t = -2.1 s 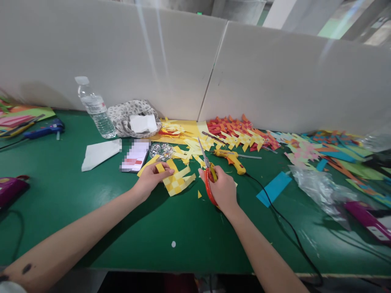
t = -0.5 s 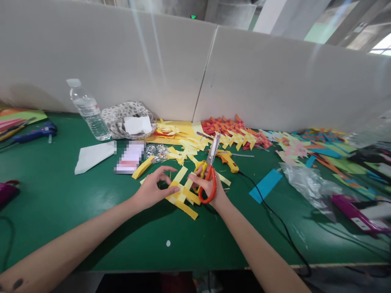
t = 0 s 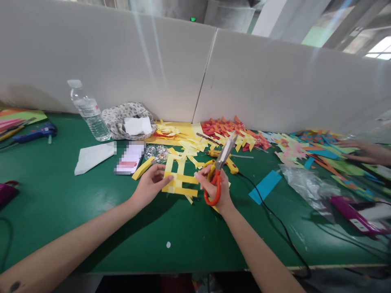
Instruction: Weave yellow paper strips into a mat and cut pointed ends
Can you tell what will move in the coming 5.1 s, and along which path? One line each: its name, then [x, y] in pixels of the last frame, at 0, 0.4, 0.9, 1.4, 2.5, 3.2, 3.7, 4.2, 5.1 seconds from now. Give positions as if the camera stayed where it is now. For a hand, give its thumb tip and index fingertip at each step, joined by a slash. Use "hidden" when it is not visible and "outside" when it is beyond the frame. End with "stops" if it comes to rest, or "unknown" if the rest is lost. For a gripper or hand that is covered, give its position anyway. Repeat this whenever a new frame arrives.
scissors with red and yellow handles: [218, 168] [195, 180] [197, 178] [209, 169] [207, 170] [205, 173] [207, 172] [204, 179] [204, 180]
woven yellow paper mat: [178, 181] [177, 188] [180, 193] [169, 178] [184, 190] [173, 184] [172, 183] [167, 178] [169, 171]
left hand: [173, 176]/[168, 171] [176, 178]/[170, 173] [181, 185]/[176, 180] [171, 173]/[165, 171] [169, 173]/[179, 179] [179, 184]/[175, 182] [178, 182]/[171, 184] [176, 178]/[168, 174] [174, 178]/[174, 173]
right hand: [195, 174]/[206, 173] [184, 186]/[193, 182] [186, 182]/[195, 181] [193, 173]/[203, 173] [189, 176]/[200, 173] [184, 177]/[197, 175] [185, 181]/[197, 175] [183, 188]/[194, 186] [184, 186]/[193, 189]

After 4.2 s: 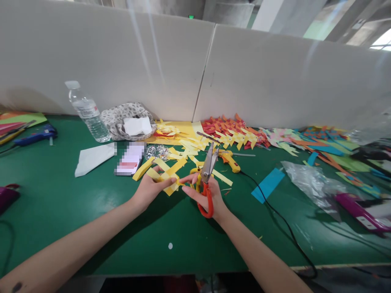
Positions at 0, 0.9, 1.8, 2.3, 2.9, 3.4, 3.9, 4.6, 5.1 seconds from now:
scissors with red and yellow handles: [205, 179] [205, 180] [211, 174] [193, 180] [189, 178] stops
woven yellow paper mat: [168, 179] [170, 171] [170, 174] [165, 165] [159, 161] [159, 163] [163, 167] stops
left hand: [177, 178]/[169, 174] [175, 179]/[174, 173] [179, 182]/[176, 174] [169, 172]/[166, 162] [164, 167]/[160, 158] [165, 169]/[161, 160] [170, 174]/[167, 164] stops
right hand: [184, 188]/[195, 186] [185, 187]/[194, 189] [192, 180]/[198, 180] [190, 186]/[197, 183] [189, 186]/[193, 178] [187, 187]/[191, 180] [187, 188]/[191, 181] [186, 188]/[190, 182] [182, 186]/[190, 183]

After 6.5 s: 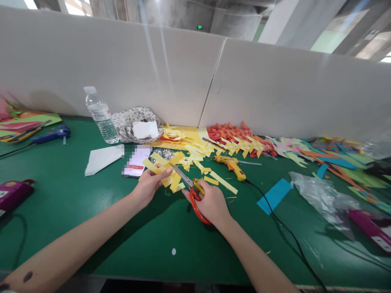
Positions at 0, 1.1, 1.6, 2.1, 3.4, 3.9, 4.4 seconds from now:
scissors with red and yellow handles: [191, 185] [218, 175] [216, 179] [202, 184] [193, 186] stops
woven yellow paper mat: [167, 172] [176, 182] [175, 179] [164, 168] [169, 175] stops
left hand: [172, 170]/[168, 168] [183, 184]/[174, 181] [181, 184]/[174, 175] [170, 170]/[167, 167] [176, 175]/[173, 170] stops
right hand: [186, 193]/[195, 192] [197, 178]/[208, 181] [199, 182]/[207, 183] [202, 192]/[204, 187] [195, 195]/[197, 187] stops

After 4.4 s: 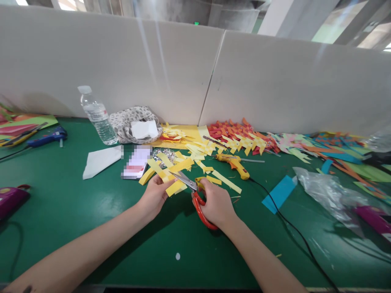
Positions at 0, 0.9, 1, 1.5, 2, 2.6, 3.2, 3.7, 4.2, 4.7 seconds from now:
scissors with red and yellow handles: [195, 187] [195, 188] [195, 188] [198, 184] [222, 172] [197, 186] [196, 189] [197, 187] [200, 187] [208, 183]
woven yellow paper mat: [171, 177] [174, 178] [173, 179] [168, 174] [170, 176] [171, 178] [174, 185] [174, 182] [171, 174] [188, 188]
left hand: [177, 177]/[173, 171] [179, 180]/[175, 176] [179, 180]/[174, 176] [175, 178]/[171, 172] [174, 174]/[169, 172] [174, 174]/[164, 174] [179, 181]/[172, 177] [177, 177]/[168, 175] [170, 169]/[165, 171] [185, 185]/[180, 180]
right hand: [195, 196]/[198, 191] [193, 193]/[198, 191] [192, 193]/[199, 192] [193, 190]/[202, 185] [211, 171]/[215, 180] [190, 194]/[201, 189] [190, 197]/[198, 188] [190, 195]/[200, 188] [193, 194]/[205, 188] [198, 186]/[207, 185]

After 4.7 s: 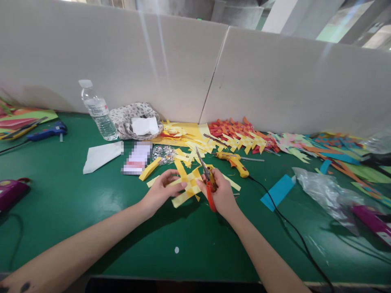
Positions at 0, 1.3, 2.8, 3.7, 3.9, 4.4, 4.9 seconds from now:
scissors with red and yellow handles: [208, 180] [197, 182] [194, 184] stops
left hand: [185, 181]/[181, 176] [179, 175]/[178, 175] [178, 172]/[177, 176] [175, 170]/[171, 172] [174, 170]/[170, 173] [177, 173]/[174, 176] [178, 175]/[175, 176]
right hand: [198, 182]/[207, 182] [195, 187]/[204, 182] [193, 190]/[201, 188] [194, 188]/[204, 189] [193, 189]/[203, 190] [194, 192]/[199, 187] [195, 192]/[202, 191]

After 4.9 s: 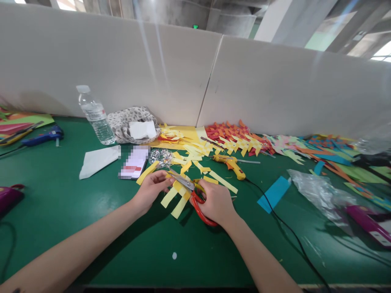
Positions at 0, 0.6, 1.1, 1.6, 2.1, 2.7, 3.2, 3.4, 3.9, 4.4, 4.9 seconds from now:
scissors with red and yellow handles: [193, 188] [193, 188] [199, 183] [196, 187] [194, 188] [193, 190] [192, 191] [192, 191] [193, 192] [214, 178] [207, 181]
woven yellow paper mat: [180, 189] [178, 188] [171, 177] [173, 180] [173, 183] [176, 187] [177, 189] [176, 189] [181, 193] [183, 196] [183, 196]
left hand: [175, 179]/[173, 180] [173, 175]/[170, 178] [167, 169]/[162, 171] [167, 168]/[163, 171] [169, 171]/[164, 171] [176, 181]/[168, 182] [178, 184]/[173, 184] [178, 184]/[174, 183] [179, 185]/[174, 184] [177, 181]/[171, 179] [178, 184]/[174, 177]
right hand: [192, 196]/[200, 194] [192, 196]/[201, 193] [193, 191]/[205, 191] [191, 195]/[205, 194] [190, 197]/[204, 195] [187, 200]/[202, 197] [186, 202]/[197, 195] [185, 202]/[197, 196] [185, 202]/[200, 198] [198, 183]/[212, 184] [190, 190]/[202, 185]

